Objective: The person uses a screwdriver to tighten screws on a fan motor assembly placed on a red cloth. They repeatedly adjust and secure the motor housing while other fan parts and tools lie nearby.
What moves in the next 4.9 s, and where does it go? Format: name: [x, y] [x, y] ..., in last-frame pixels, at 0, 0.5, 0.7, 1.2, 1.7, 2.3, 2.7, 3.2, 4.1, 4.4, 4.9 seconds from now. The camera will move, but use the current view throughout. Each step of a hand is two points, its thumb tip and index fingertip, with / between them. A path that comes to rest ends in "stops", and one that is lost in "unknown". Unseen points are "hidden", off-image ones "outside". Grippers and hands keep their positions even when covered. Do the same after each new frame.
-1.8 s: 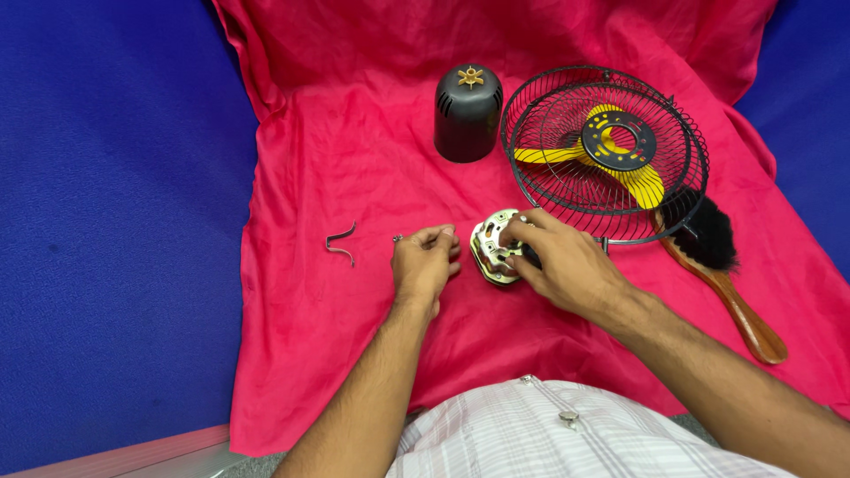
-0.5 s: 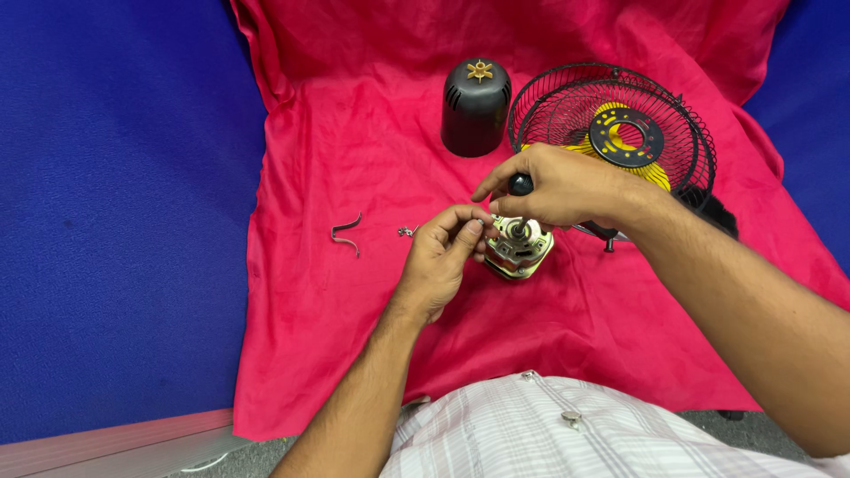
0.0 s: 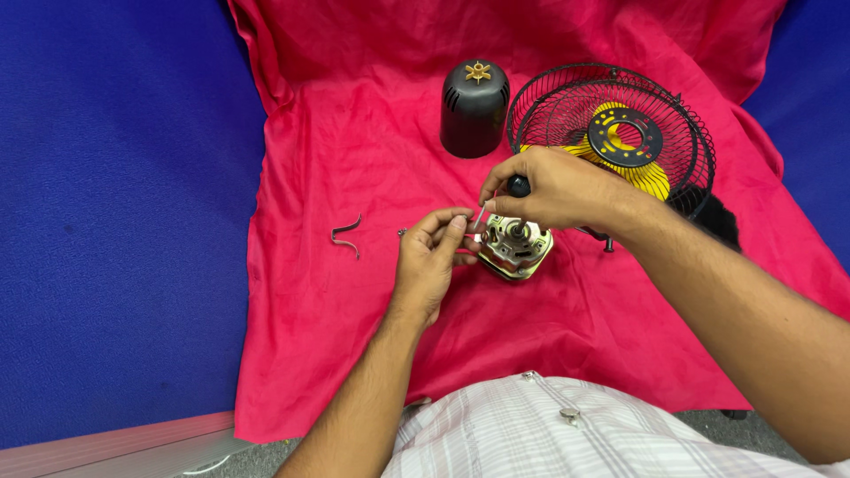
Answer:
black-handled screwdriver: [521, 189] [617, 209] [599, 184] [579, 182] [579, 183] [578, 193] [572, 194] [578, 201] [594, 209] [593, 213] [575, 219]
long silver screw: [479, 216] [481, 228] [480, 230] [474, 241] [476, 241] [476, 239] hidden hidden hidden hidden hidden
left hand: [460, 220]/[472, 213] [466, 248]/[474, 252] [464, 250]/[474, 251] [467, 251]/[479, 251] [465, 251]/[479, 250] [467, 244]/[477, 256] [469, 242]/[478, 255] [470, 244]/[479, 256] [473, 240]/[478, 250] [469, 237]/[474, 249] [471, 246]/[474, 257]
right hand: [496, 212]/[489, 200] [493, 227]/[486, 216] [489, 234]/[481, 218] [491, 235]/[483, 231] [486, 238]/[480, 233] [487, 232]/[484, 226] [483, 230]/[478, 229] [488, 235]/[480, 227] [484, 230]/[483, 225] [480, 234]/[480, 222] [471, 246]/[474, 227]

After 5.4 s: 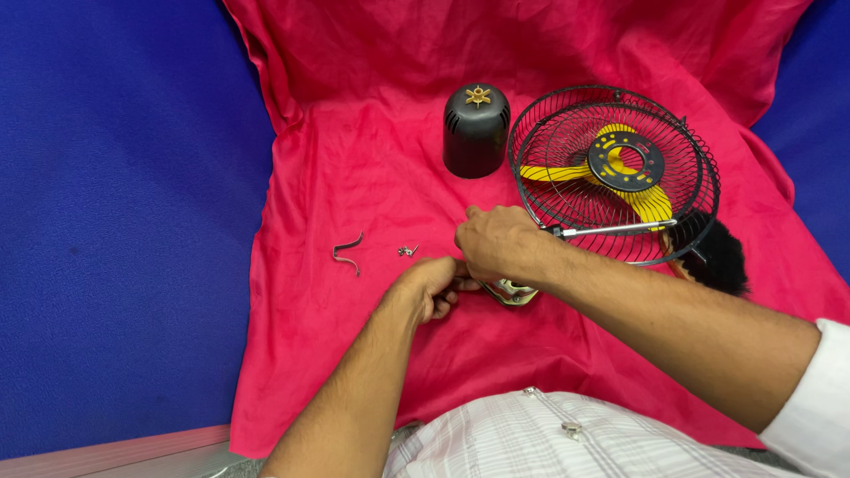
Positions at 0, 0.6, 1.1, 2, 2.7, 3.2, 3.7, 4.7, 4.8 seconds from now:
black-handled screwdriver: [558, 232] [546, 203] [528, 157] [512, 208] [492, 220] [479, 218] [493, 219] stops
metal fan motor: [511, 283] [513, 263] [514, 259] [515, 258] [509, 262] [509, 259] stops
right hand: [477, 260]/[478, 243] [494, 207]/[486, 195] [533, 85]/[557, 63] [510, 175]/[524, 153] [502, 210]/[478, 185] [460, 209]/[456, 172] [502, 203]/[473, 169] [502, 226]/[475, 188] [498, 226]/[476, 185]

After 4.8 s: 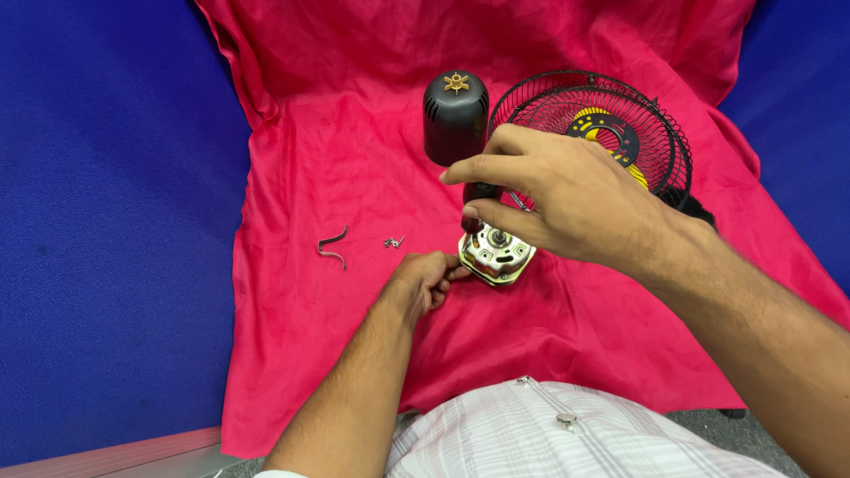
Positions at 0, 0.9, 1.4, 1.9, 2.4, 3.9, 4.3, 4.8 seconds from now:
black-handled screwdriver: [474, 216] [469, 219] [475, 205] [499, 203] [484, 199] [464, 204] [437, 216] [418, 221]
metal fan motor: [497, 248] [496, 250] [499, 246] [499, 247] [500, 244] [487, 249] [476, 253] [471, 254]
left hand: [463, 257]/[468, 268] [453, 261]/[469, 262] [462, 255]/[468, 263] [462, 253]/[469, 261] [459, 230]/[473, 257] [448, 246]/[446, 235] [447, 247]/[444, 243] [444, 248]/[441, 247]
right hand: [476, 218]/[453, 177] [453, 219]/[452, 171] [481, 184]/[469, 151] [494, 181]/[535, 140] [493, 164]/[498, 128] [443, 180]/[459, 144] [421, 191]/[418, 158] [392, 192]/[395, 164]

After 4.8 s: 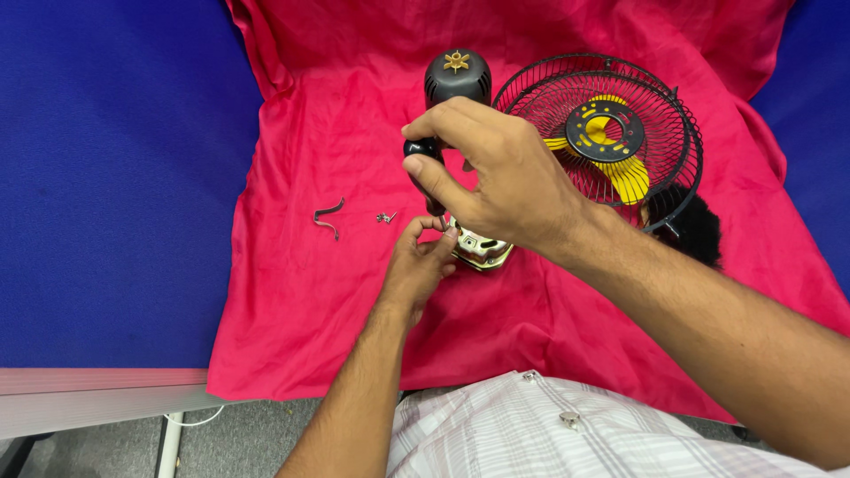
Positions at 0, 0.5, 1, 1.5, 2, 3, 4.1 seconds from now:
black-handled screwdriver: [434, 198] [439, 201] [442, 202] [467, 204] [460, 201] [460, 219] [458, 214]
left hand: [454, 230]/[451, 230] [450, 235]/[447, 235] [462, 239]/[459, 236] [465, 245]/[464, 231] stops
right hand: [410, 166]/[415, 136] [418, 183]/[415, 156] [429, 186]/[420, 157] [434, 199]/[450, 151] [466, 177]/[444, 140] [454, 207]/[443, 178] [446, 202]/[444, 160]

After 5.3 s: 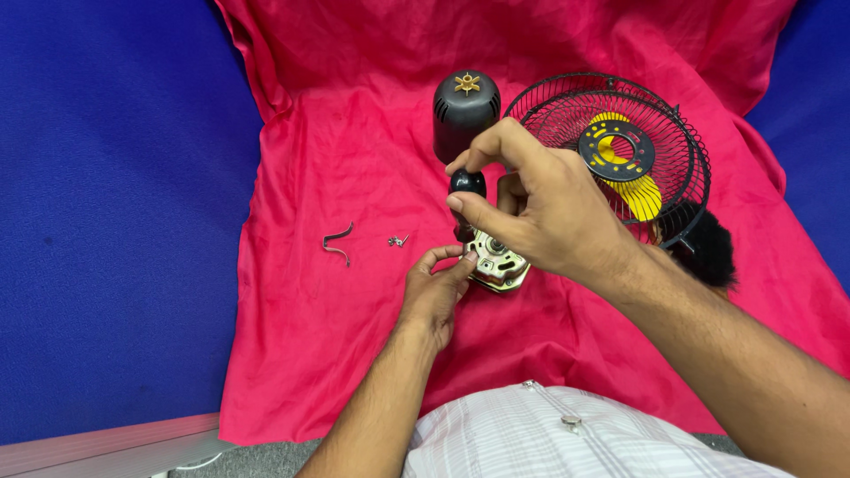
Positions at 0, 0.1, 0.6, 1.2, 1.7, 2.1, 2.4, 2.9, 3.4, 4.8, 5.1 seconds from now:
right hand: [456, 203]/[472, 167] [453, 209]/[459, 168] [456, 213]/[462, 172] [474, 203]/[451, 168] [447, 211]/[472, 162] [467, 201]/[454, 164] [445, 208]/[477, 157] [466, 224]/[446, 187] [459, 226]/[462, 178] [452, 212]/[501, 162] [463, 197]/[464, 158]

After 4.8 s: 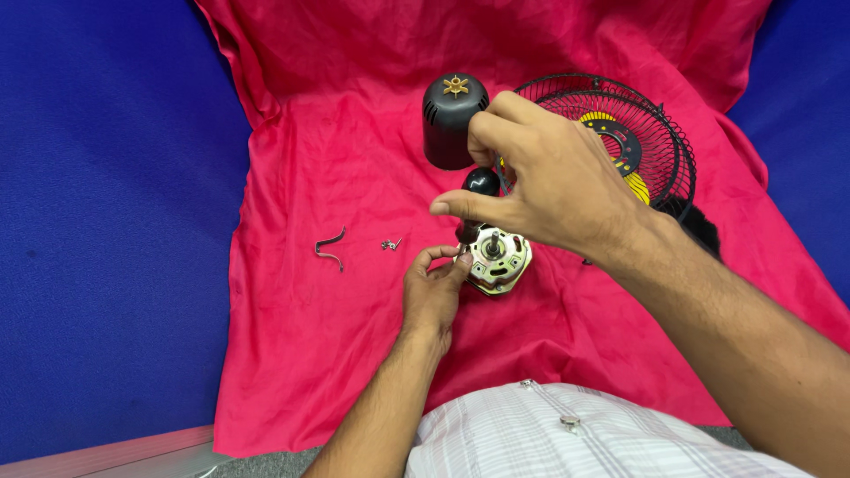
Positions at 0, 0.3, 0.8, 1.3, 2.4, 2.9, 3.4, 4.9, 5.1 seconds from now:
right hand: [443, 215]/[490, 164] [453, 200]/[453, 161] [457, 213]/[492, 170] [469, 216]/[458, 180] [469, 220]/[454, 170] [463, 226]/[479, 174] [479, 224]/[475, 190] [489, 219]/[461, 191] [479, 222]/[482, 180]

